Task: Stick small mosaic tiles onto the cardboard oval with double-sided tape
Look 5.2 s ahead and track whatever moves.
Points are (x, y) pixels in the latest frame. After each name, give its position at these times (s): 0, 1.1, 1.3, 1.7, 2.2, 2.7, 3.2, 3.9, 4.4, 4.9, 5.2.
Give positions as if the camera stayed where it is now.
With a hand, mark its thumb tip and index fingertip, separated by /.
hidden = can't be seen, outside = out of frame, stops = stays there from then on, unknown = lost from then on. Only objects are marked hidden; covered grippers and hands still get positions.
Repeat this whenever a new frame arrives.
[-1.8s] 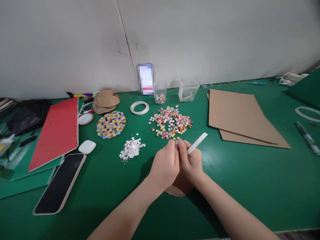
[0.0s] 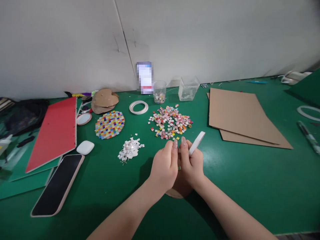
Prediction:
white double-sided tape roll: (195, 143) (193, 143) (193, 142) (192, 140) (185, 139) (182, 140) (185, 140) (177, 152) (178, 157) (188, 147) (190, 146)
left hand: (176, 145)/(178, 155) (173, 143)/(175, 154) (171, 141)/(176, 147) (175, 147)/(178, 149) (174, 147)/(175, 150) (173, 149)/(173, 155) (173, 151)/(171, 156) (163, 165)/(166, 168) (157, 176)/(160, 185) (160, 153)/(165, 168) (167, 150)/(169, 162)
right hand: (181, 144)/(181, 155) (179, 144)/(180, 157) (180, 143)/(181, 156) (179, 140)/(180, 153) (177, 136)/(179, 151) (170, 143)/(178, 155) (177, 142)/(179, 160) (166, 157)/(174, 179) (166, 162)/(174, 181) (173, 152)/(172, 165) (173, 152)/(167, 158)

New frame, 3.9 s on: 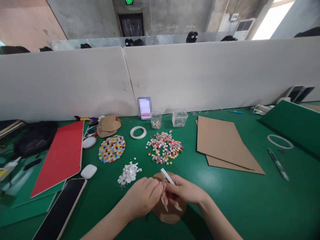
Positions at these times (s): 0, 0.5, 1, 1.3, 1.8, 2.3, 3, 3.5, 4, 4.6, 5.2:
white double-sided tape roll: (169, 179) (169, 183) (176, 175) (179, 174) (174, 173) (171, 174) (172, 175) (177, 175) (179, 170) (183, 168) (191, 164)
left hand: (158, 190)/(160, 193) (153, 199)/(155, 207) (156, 180)/(159, 193) (161, 176)/(163, 187) (162, 178)/(161, 188) (158, 177)/(157, 190) (148, 181)/(152, 195) (130, 172)/(134, 176) (131, 170)/(128, 178) (130, 168)/(127, 176) (127, 169)/(128, 163)
right hand: (160, 183)/(166, 203) (160, 187)/(166, 205) (165, 179)/(165, 190) (165, 179)/(162, 183) (165, 177)/(162, 184) (163, 177)/(163, 187) (165, 175)/(167, 193) (169, 176)/(170, 184) (172, 171)/(173, 181) (178, 167)/(178, 177) (181, 156)/(175, 164)

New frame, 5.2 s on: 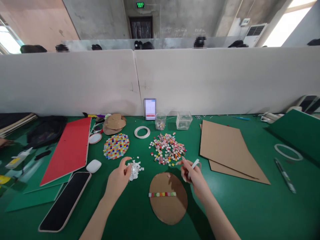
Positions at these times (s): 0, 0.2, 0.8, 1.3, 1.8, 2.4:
white double-sided tape roll: (194, 167) (189, 157) (177, 150) (169, 145) (171, 149) (171, 152)
left hand: (131, 166)/(131, 161) (130, 170)/(130, 164) (129, 170)/(130, 164) (129, 172)/(130, 166) (147, 158)/(146, 161) (162, 154)/(162, 161)
right hand: (184, 158)/(177, 165) (168, 156)/(171, 152) (158, 152)/(161, 151) (161, 144)/(166, 155) (162, 148)/(167, 156) (163, 151)/(165, 159)

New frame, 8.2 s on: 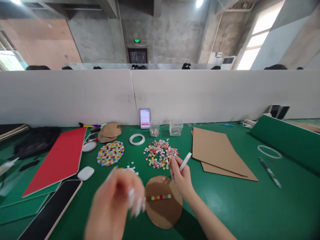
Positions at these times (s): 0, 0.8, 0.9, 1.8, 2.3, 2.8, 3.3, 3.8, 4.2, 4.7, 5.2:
white double-sided tape roll: (185, 163) (193, 163) (190, 160) (171, 171) (174, 171) stops
right hand: (172, 159)/(170, 169) (177, 156)/(175, 163) (179, 154)/(176, 162) (161, 173)/(156, 171) (164, 172)/(160, 169) stops

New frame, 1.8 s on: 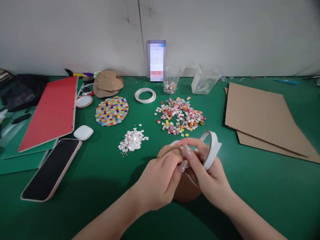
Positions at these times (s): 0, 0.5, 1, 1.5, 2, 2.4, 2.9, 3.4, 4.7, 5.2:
white double-sided tape roll: (209, 151) (219, 154) (215, 152) (213, 153) (213, 152) (214, 153) (213, 152) (214, 153) (218, 153) (218, 153)
small white-backed mosaic tile: hidden (190, 164) (189, 160) (186, 161) (186, 159) (186, 160) (186, 160) (186, 160) stops
left hand: (182, 166)/(189, 170) (186, 168)/(186, 179) (179, 154)/(176, 173) (177, 150)/(180, 165) (170, 141)/(167, 155) (136, 131)/(131, 135) (133, 127)/(134, 127) (128, 121)/(134, 126) (126, 118)/(136, 126) (121, 118)/(130, 130)
right hand: (186, 150)/(177, 146) (193, 151)/(185, 145) (191, 147)/(184, 142) (187, 148)/(182, 144) stops

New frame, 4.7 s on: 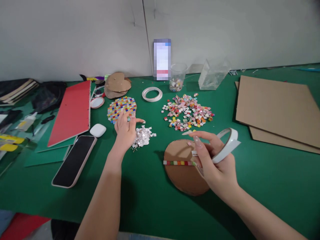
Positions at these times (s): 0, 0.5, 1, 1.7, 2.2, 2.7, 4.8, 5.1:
white double-sided tape roll: (225, 145) (224, 145) (225, 145) (225, 145) (224, 145) (224, 145) hidden (208, 146)
left hand: (135, 116)/(144, 123) (130, 115)/(139, 127) (135, 119)/(138, 124) (139, 129)/(137, 128) (127, 125)/(135, 125) (128, 124)/(135, 125) (185, 145)/(188, 154) (183, 145)/(187, 154)

